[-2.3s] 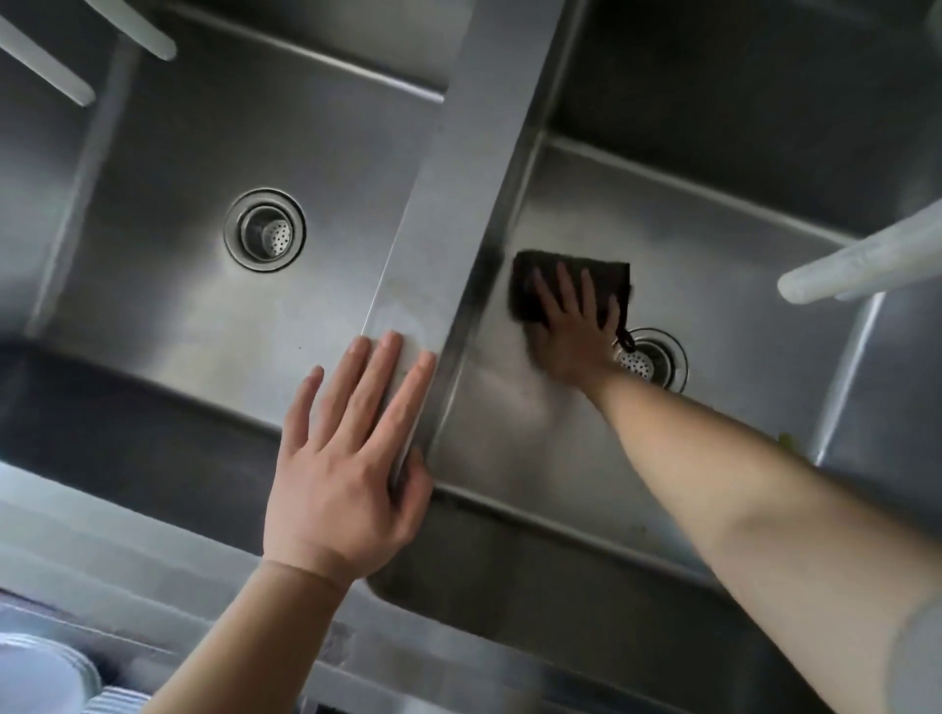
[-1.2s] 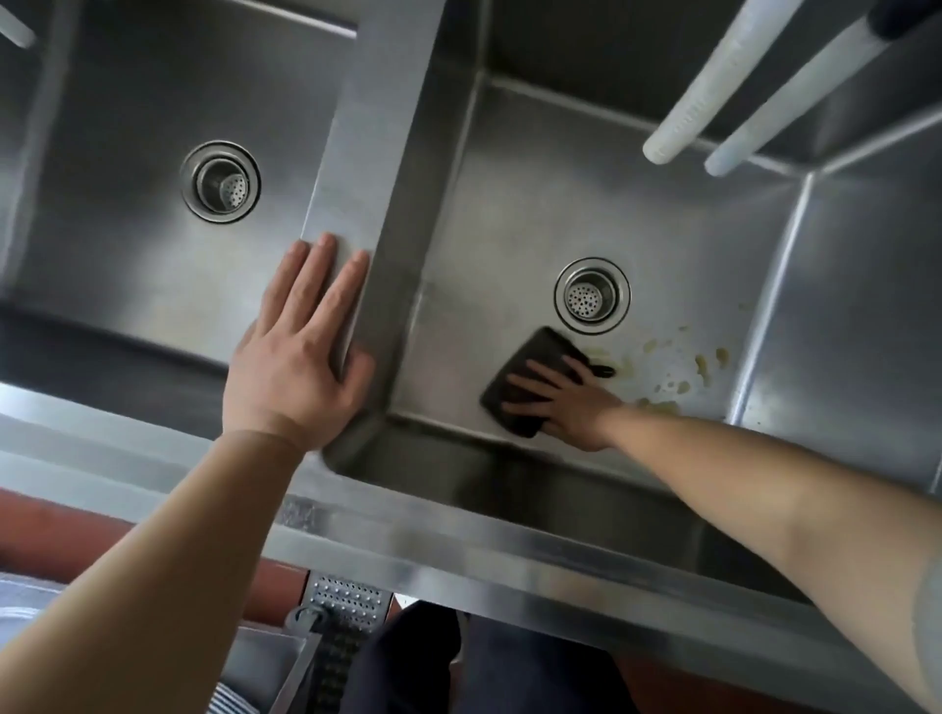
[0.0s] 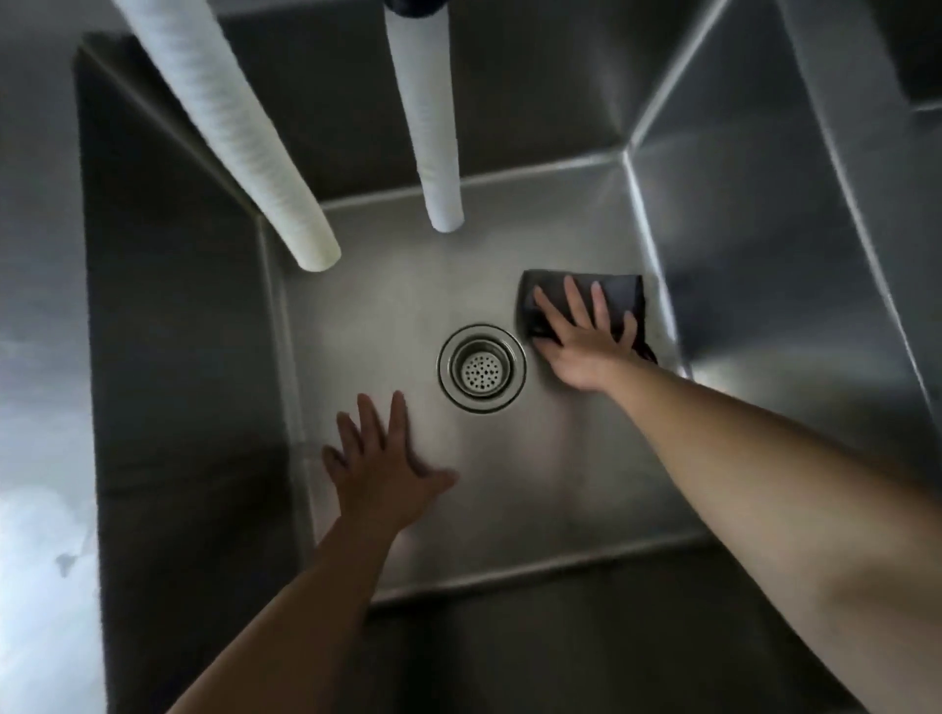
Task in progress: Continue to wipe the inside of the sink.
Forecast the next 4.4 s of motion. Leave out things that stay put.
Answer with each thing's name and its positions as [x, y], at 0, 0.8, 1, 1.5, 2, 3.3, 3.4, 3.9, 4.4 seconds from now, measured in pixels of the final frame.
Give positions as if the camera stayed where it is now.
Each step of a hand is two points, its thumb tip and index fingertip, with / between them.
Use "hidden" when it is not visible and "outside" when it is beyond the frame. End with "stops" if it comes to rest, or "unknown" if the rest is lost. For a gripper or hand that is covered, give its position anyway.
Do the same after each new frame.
dark gray and yellow cloth: [583, 306] [531, 317] [479, 285] [485, 288] [565, 197] [651, 456] [651, 465] [428, 521] [418, 540]
left hand: [460, 467]/[394, 391] [460, 473]/[393, 395] [459, 470]/[394, 392] [523, 313]/[502, 274] [609, 208]/[581, 172] [672, 527]/[711, 491] [660, 545]/[706, 517] [407, 590]/[472, 565] [440, 522]/[464, 507]
right hand: [532, 336]/[536, 293] [482, 341]/[483, 298] [443, 323]/[431, 284] [721, 270]/[716, 201] [841, 274]/[860, 176] [852, 624]/[893, 538] [798, 635]/[841, 549] [778, 629]/[813, 562] [777, 634]/[794, 571]

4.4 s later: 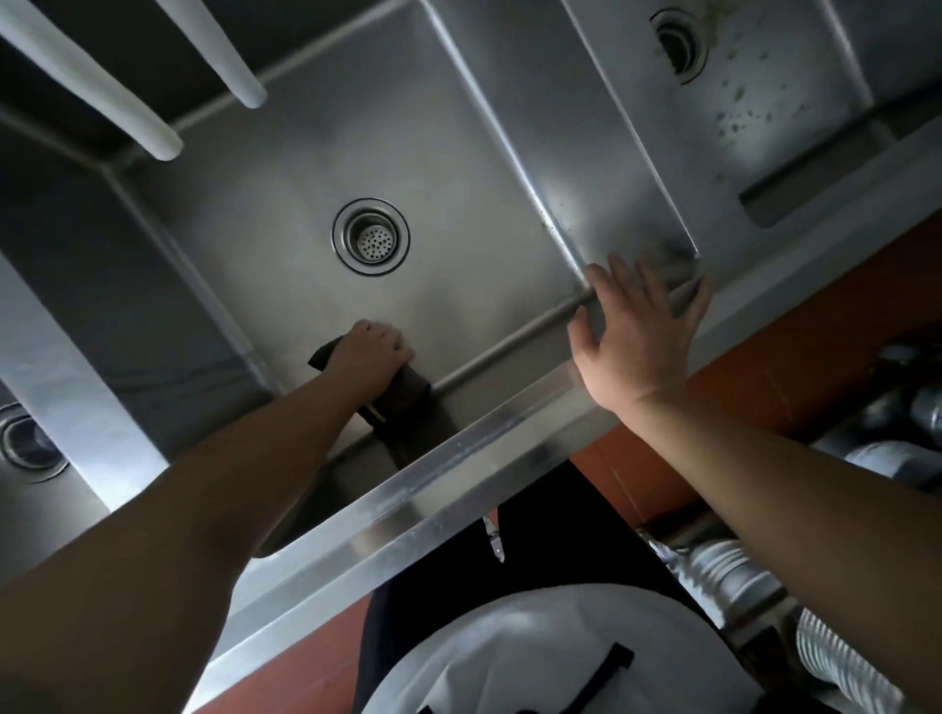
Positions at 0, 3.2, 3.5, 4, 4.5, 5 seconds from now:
dark gray and yellow cloth: [377, 383] [562, 288] [616, 153] outside outside [746, 245]
left hand: [387, 364]/[403, 349] [547, 285]/[560, 280] [595, 197]/[605, 136] [556, 263]/[530, 225] [441, 485]/[357, 482] [355, 565]/[275, 563]
right hand: [586, 311]/[596, 274] [727, 185]/[731, 135] [717, 143]/[693, 84] outside [571, 72]/outside [711, 315]/[686, 254]

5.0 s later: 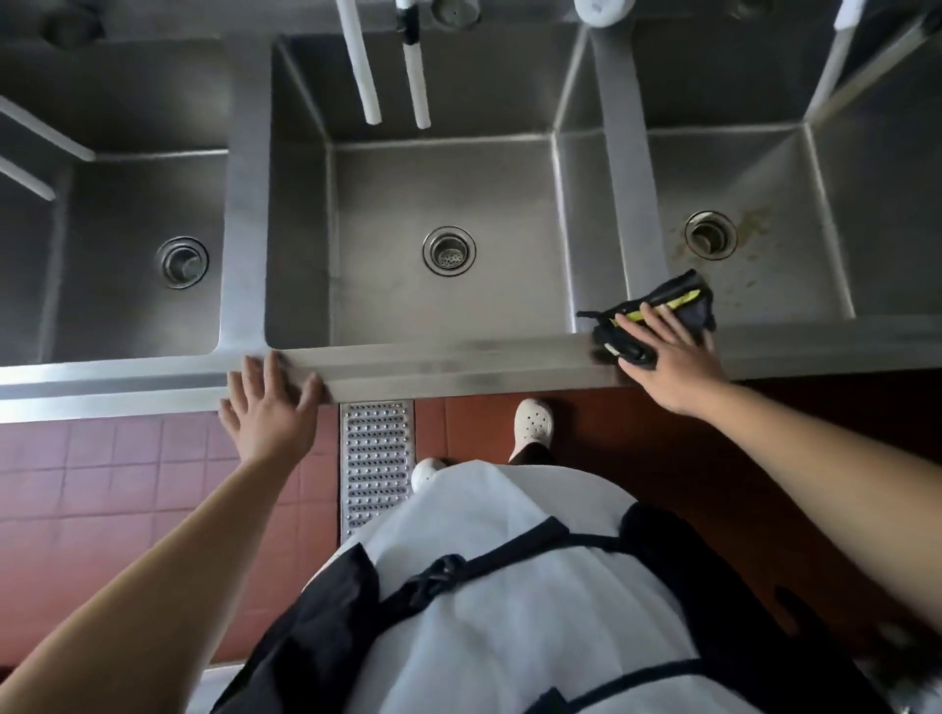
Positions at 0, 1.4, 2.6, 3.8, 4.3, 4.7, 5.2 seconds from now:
dark gray and yellow cloth: [656, 318] [451, 359] [769, 303] [631, 153] [652, 281] [626, 152] [671, 312]
left hand: [317, 378]/[274, 356] [337, 407]/[326, 356] [654, 238]/[628, 201] [647, 133]/[627, 95] [649, 138]/[638, 98] stops
right hand: [620, 355]/[620, 312] [429, 402]/[423, 349] [768, 304]/[773, 307] [595, 166]/[612, 139] [640, 321]/[633, 278] [590, 163]/[604, 143] [694, 343]/[658, 320]

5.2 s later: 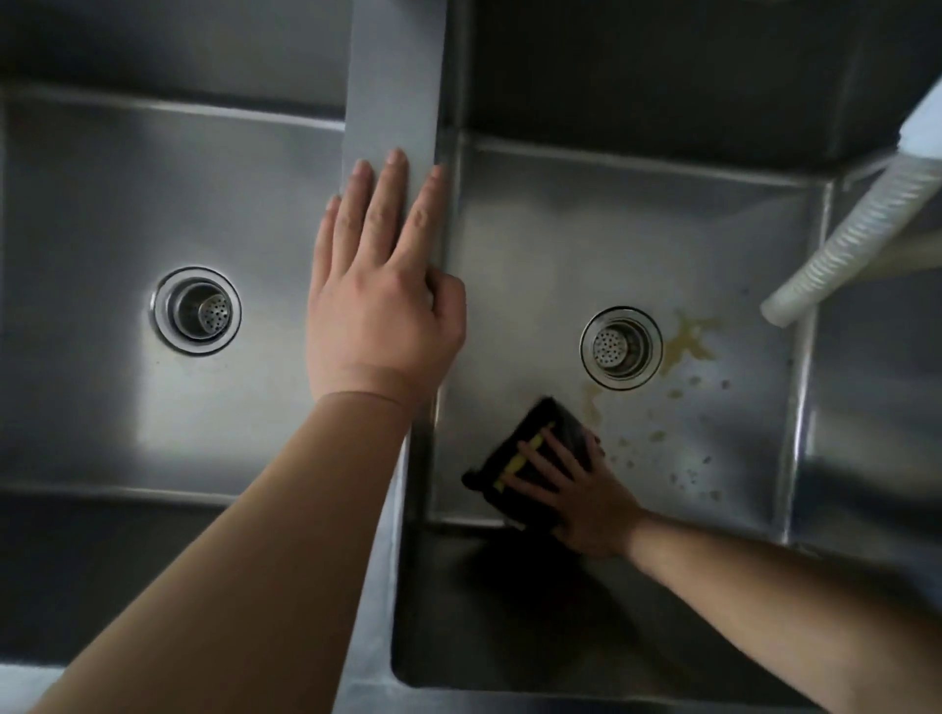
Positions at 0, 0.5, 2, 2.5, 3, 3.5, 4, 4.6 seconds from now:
dark gray and yellow cloth: [531, 465] [541, 268] [617, 412] [689, 426] [715, 247] [703, 320] [654, 365] [752, 256]
left hand: [431, 270]/[429, 167] [431, 269]/[424, 165] [488, 472]/[469, 415] [515, 428]/[493, 371] [533, 416]/[497, 374] stops
right hand: [545, 528]/[508, 474] [483, 304]/[509, 255] [591, 463]/[571, 407] [651, 464]/[661, 410] [650, 264]/[683, 221] [638, 318]/[675, 281] [620, 404]/[637, 354] [694, 279]/[744, 242]

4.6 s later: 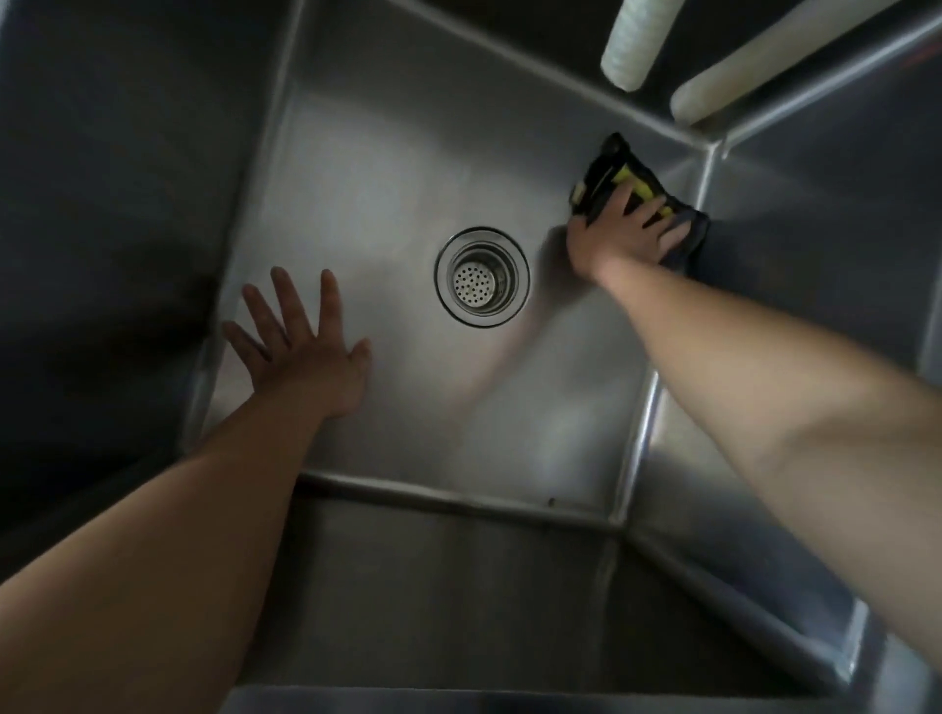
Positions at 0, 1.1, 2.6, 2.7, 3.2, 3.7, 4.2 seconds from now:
dark gray and yellow cloth: [636, 203] [406, 410] [581, 709] [566, 708] outside outside outside
left hand: [369, 338]/[323, 274] [366, 346]/[332, 274] outside outside outside outside/[347, 600] [528, 675]/[502, 575]
right hand: [577, 219]/[631, 191] [356, 446]/[388, 403] outside/[585, 595] outside/[575, 597] outside outside [836, 556]/[909, 468]

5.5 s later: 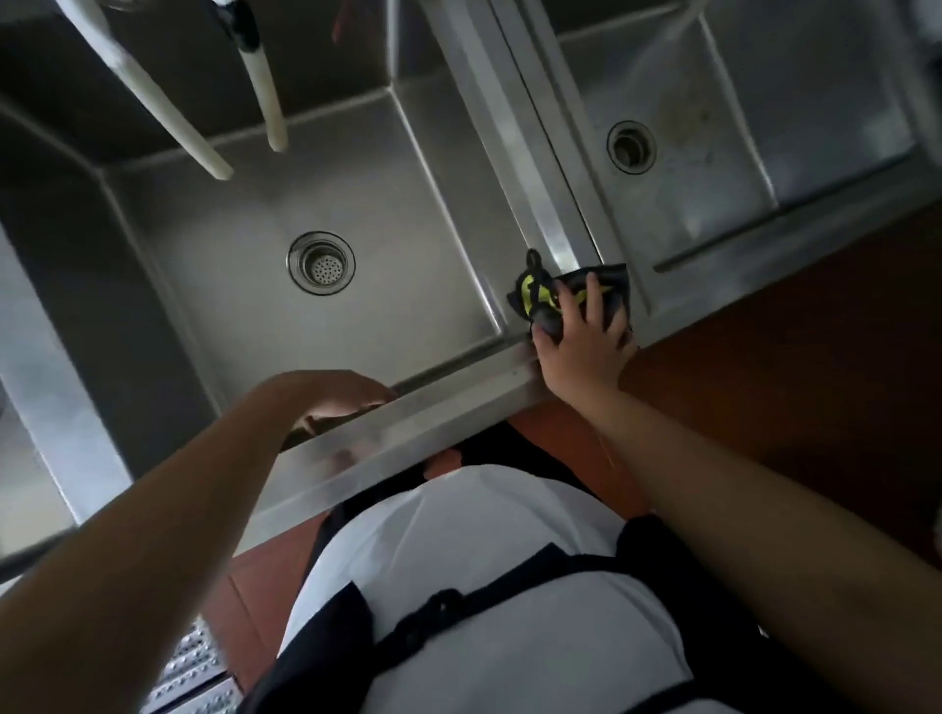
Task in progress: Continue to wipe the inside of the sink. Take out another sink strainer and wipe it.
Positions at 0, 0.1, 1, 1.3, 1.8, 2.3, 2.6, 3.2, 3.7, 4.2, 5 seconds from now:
dark gray and yellow cloth: [570, 297] [563, 315] [387, 364] [387, 268] [389, 275] [385, 271] [386, 272] [386, 272] [381, 274] [390, 270] [369, 255]
perforated metal sink strainer cup: [324, 266] [324, 266] [324, 266] [324, 266] [324, 266] [318, 263] [362, 269] [395, 272] [405, 263] [425, 279] [386, 260]
left hand: [389, 398]/[397, 403] [379, 403]/[390, 406] [262, 387]/[276, 377] [291, 333]/[290, 322] [319, 278]/[276, 243] [296, 262]/[299, 252] [341, 269]/[338, 260] [342, 299]/[338, 284] [373, 283]/[364, 274] [375, 291]/[346, 257] [358, 252]/[365, 254]
right hand: [536, 328]/[554, 288] [524, 336]/[544, 307] [383, 363]/[392, 357] [382, 281]/[390, 258] [398, 278]/[393, 253] [398, 267]/[394, 243] [369, 247]/[364, 250] [393, 280]/[377, 249] [403, 277]/[399, 245] [418, 287]/[421, 258] [388, 271]/[387, 237]

